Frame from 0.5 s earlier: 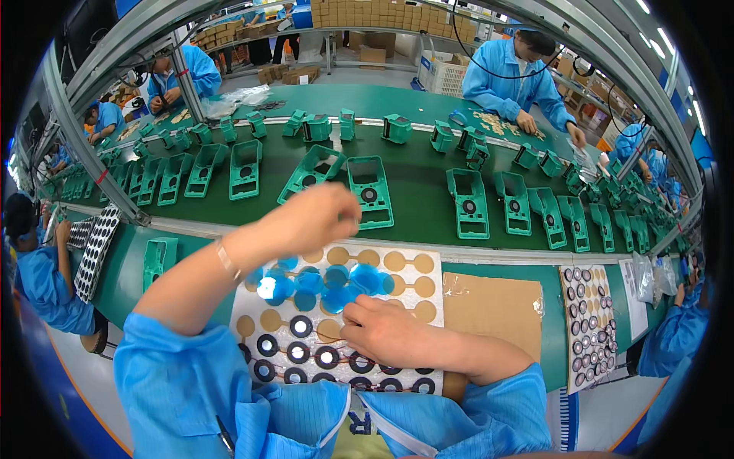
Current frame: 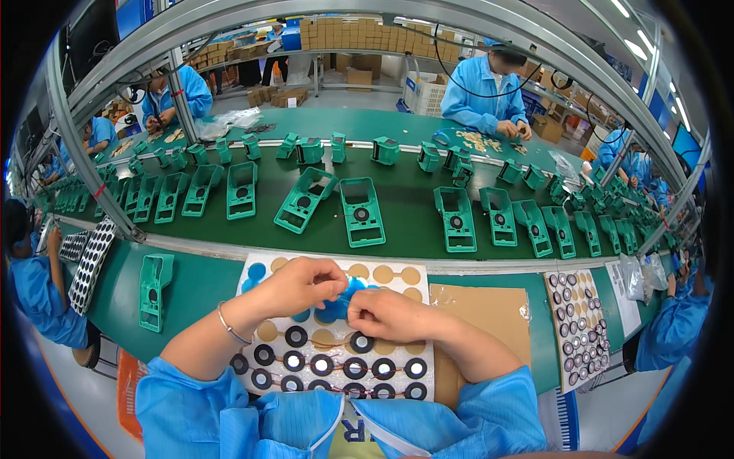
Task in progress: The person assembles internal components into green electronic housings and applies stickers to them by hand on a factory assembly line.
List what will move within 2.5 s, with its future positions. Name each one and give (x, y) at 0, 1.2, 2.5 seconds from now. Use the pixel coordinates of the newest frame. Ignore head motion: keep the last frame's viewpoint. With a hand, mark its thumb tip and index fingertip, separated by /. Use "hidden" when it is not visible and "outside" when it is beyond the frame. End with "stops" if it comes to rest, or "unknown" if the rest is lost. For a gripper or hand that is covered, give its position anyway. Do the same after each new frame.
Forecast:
round black speaker with red wire: (361, 342) (355, 311) (381, 232)
left hand: (341, 289)/(343, 289) (340, 307)/(344, 315) (296, 200)/(287, 187)
right hand: (357, 328)/(357, 322) (365, 328)/(352, 303) (388, 245)/(382, 214)

